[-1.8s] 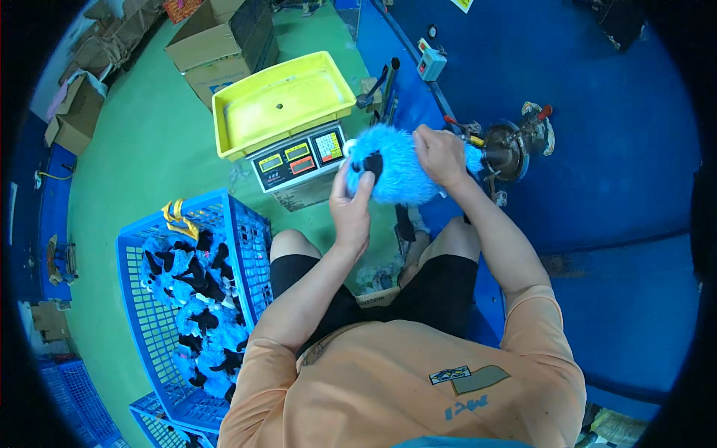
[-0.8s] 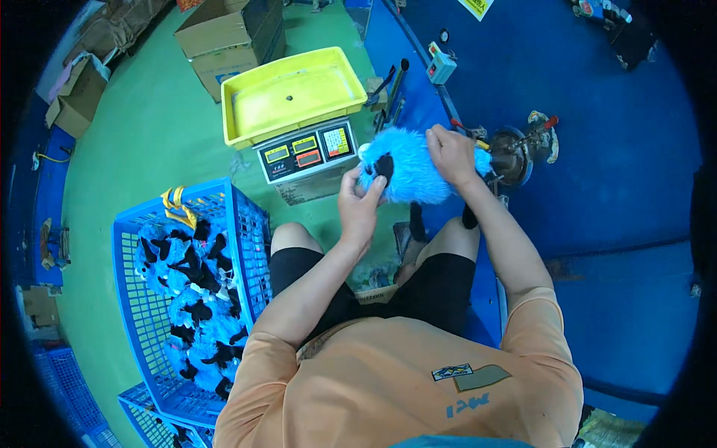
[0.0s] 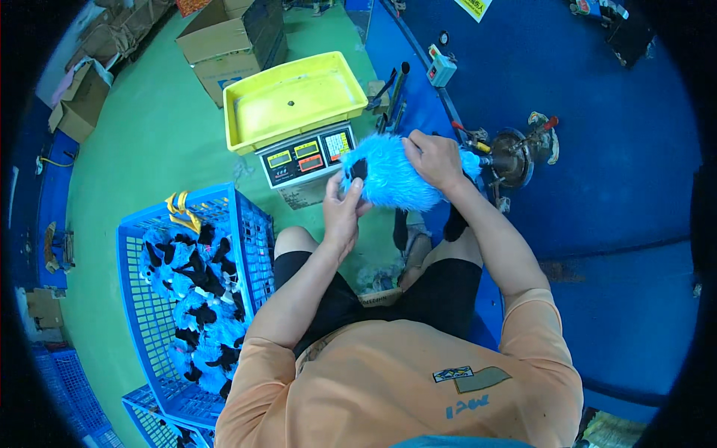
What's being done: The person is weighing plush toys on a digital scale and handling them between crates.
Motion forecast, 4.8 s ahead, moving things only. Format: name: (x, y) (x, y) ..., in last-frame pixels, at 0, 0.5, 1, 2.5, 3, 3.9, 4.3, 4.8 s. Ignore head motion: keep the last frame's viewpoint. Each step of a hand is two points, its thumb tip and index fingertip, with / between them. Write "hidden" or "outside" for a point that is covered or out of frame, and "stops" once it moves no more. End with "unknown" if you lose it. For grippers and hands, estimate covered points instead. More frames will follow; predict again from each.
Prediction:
blue furry plush toy with black limbs: (398, 172) (411, 166) (371, 172) (264, 102) (283, 105) stops
left hand: (361, 182)/(352, 172) (375, 181)/(364, 170) (369, 190)/(357, 174) (249, 122)/(253, 122) (272, 124)/(280, 126) (255, 167)/(263, 170) (266, 117)/(274, 122) (266, 151)/(272, 151)
right hand: (411, 139)/(421, 147) (423, 137)/(432, 144) (381, 144)/(394, 149) (391, 148)/(395, 145) (387, 148)/(399, 151) (395, 149)/(405, 153) (391, 149)/(404, 152) (377, 125)/(372, 132)

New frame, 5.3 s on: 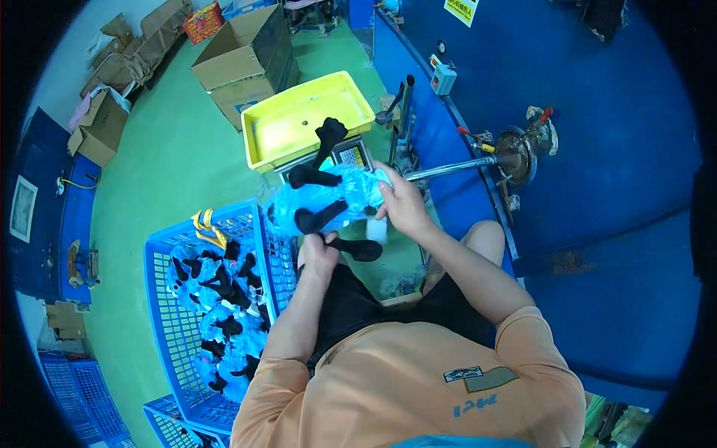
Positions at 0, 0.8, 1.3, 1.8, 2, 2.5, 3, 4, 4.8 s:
blue furry plush toy with black limbs: (328, 199) (408, 182) (398, 180) (292, 193) (295, 204) (304, 231) (233, 260) hidden hidden
left hand: (309, 215)/(323, 212) (423, 194)/(421, 198) (412, 198)/(412, 206) (331, 220)/(302, 192) (315, 235)/(277, 200) (318, 259)/(285, 217) (233, 278)/(198, 263) (287, 318)/(281, 318) (249, 291)/(249, 290)
right hand: (380, 187)/(375, 171) (440, 149)/(445, 151) (436, 148)/(441, 152) (314, 209)/(320, 151) (312, 231)/(312, 166) (297, 242)/(288, 176) (305, 212)/(292, 186) (386, 245)/(384, 243) (424, 268)/(422, 267)

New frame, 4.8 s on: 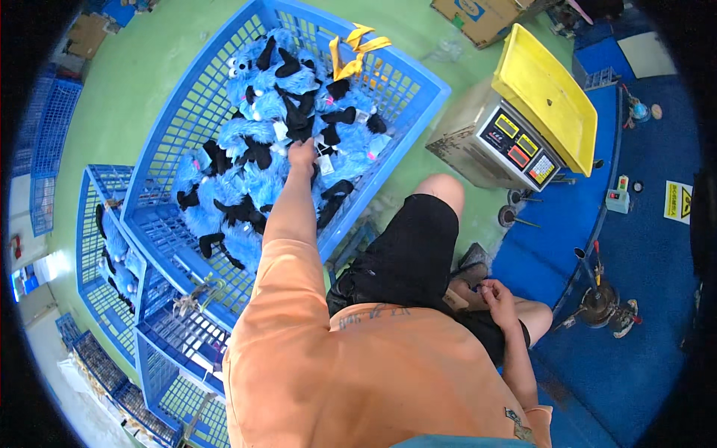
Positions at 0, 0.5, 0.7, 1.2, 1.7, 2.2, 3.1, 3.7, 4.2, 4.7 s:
blue furry plush toy with black limbs: (296, 121) (371, 126) (474, 207) (537, 235) (537, 175) (510, 190) (575, 244) (579, 249) (580, 257) (579, 280)
left hand: (312, 137)/(310, 135) (447, 173)/(442, 170) (516, 298)/(520, 292) (511, 270)/(544, 246) (518, 204)/(530, 171) (492, 222)/(504, 206) (558, 224)/(557, 217) (550, 248)/(557, 232) (542, 219)/(546, 213) (558, 243)/(562, 232)
right hand: (485, 289)/(481, 284) (481, 242)/(486, 223) (492, 224)/(501, 198) (549, 241)/(562, 232) (597, 265)/(602, 258) (524, 245)/(520, 240) (590, 266)/(604, 260) (588, 233)/(590, 237) (573, 235)/(583, 235) (571, 268)/(581, 258)

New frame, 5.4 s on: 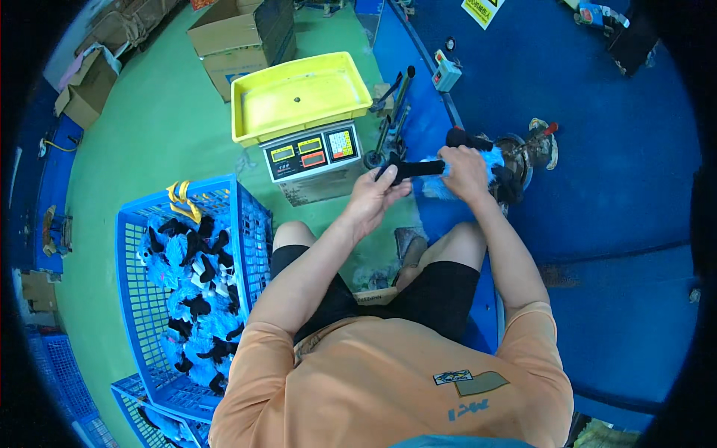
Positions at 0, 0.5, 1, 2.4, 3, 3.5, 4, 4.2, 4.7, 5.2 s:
blue furry plush toy with black limbs: (462, 171) (444, 177) (448, 174) (433, 175) (411, 176) (404, 175) (425, 188) (433, 179) (459, 174) (453, 175)
left hand: (392, 171)/(393, 170) (371, 180)/(372, 179) (390, 186)/(390, 184) (351, 181)/(354, 180) (312, 205)/(329, 202) (351, 156)/(363, 151) (404, 218)/(395, 199) (417, 207)/(409, 184) (393, 168)/(401, 175) (378, 166)/(381, 169)
right hand: (441, 171)/(441, 159) (427, 172)/(427, 161) (431, 171)/(430, 160) (410, 177)/(409, 164) (386, 178)/(384, 164) (423, 210)/(416, 186) (389, 164)/(392, 153) (389, 167)/(390, 152) (440, 173)/(439, 163) (422, 174)/(427, 162)

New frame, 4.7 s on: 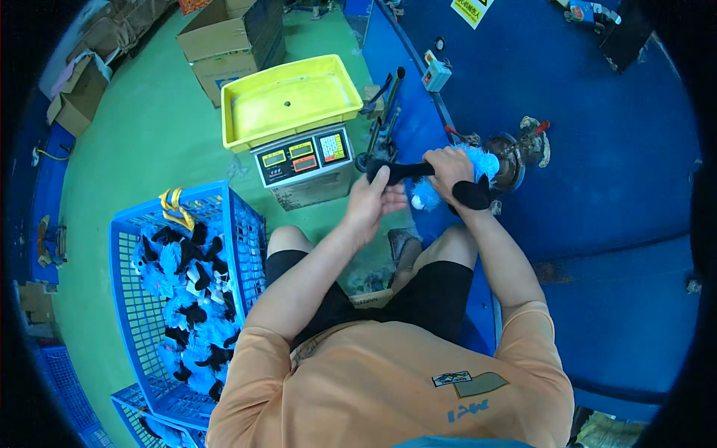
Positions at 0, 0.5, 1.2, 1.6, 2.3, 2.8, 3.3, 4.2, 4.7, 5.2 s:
blue furry plush toy with black limbs: (451, 175) (445, 175) (415, 181) (394, 185) (413, 171) (413, 168) (405, 161) (406, 177) (396, 172) (420, 170)
left hand: (385, 171)/(393, 178) (370, 168)/(373, 172) (322, 185)/(324, 182) (330, 201)/(333, 192) (389, 171)/(374, 156) (397, 168)/(381, 154) (368, 151)/(370, 147) (377, 189)/(368, 166) (370, 188)/(352, 166) (392, 175)/(379, 150)
right hand: (432, 174)/(431, 164) (414, 176)/(418, 163) (378, 182)/(387, 170) (347, 169)/(364, 163) (411, 152)/(419, 130) (418, 165)/(417, 146) (413, 167)/(414, 151) (397, 171)/(397, 159) (391, 168)/(398, 159) (417, 167)/(425, 159)

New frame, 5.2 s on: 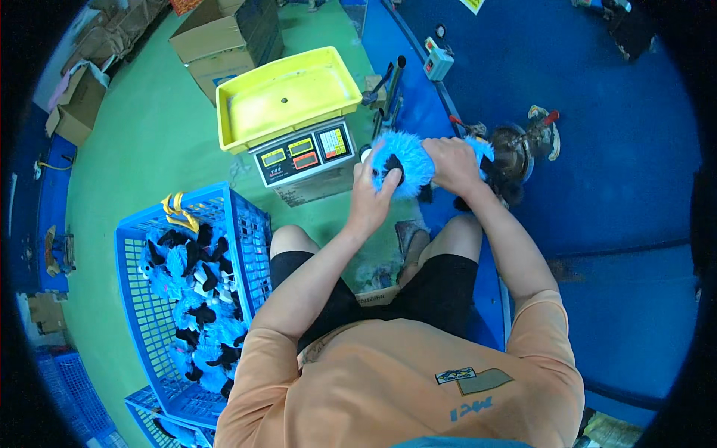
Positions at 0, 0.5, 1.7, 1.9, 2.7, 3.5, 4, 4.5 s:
blue furry plush toy with black limbs: (423, 164) (384, 173) (370, 171) (414, 160) (416, 166) (401, 161) (373, 171) (359, 166)
left hand: (394, 171)/(380, 144) (351, 184)/(341, 161) (331, 183)/(317, 165) (383, 178)/(364, 157) (385, 189)/(372, 173) (362, 182)/(348, 164) (341, 198)/(322, 184) (368, 185)/(358, 169)
right hand: (421, 161)/(429, 152) (375, 155)/(386, 147) (370, 145)/(383, 149) (424, 136)/(435, 144) (425, 138)/(435, 145) (411, 136)/(422, 143) (380, 142)/(392, 147) (376, 138)/(386, 145)

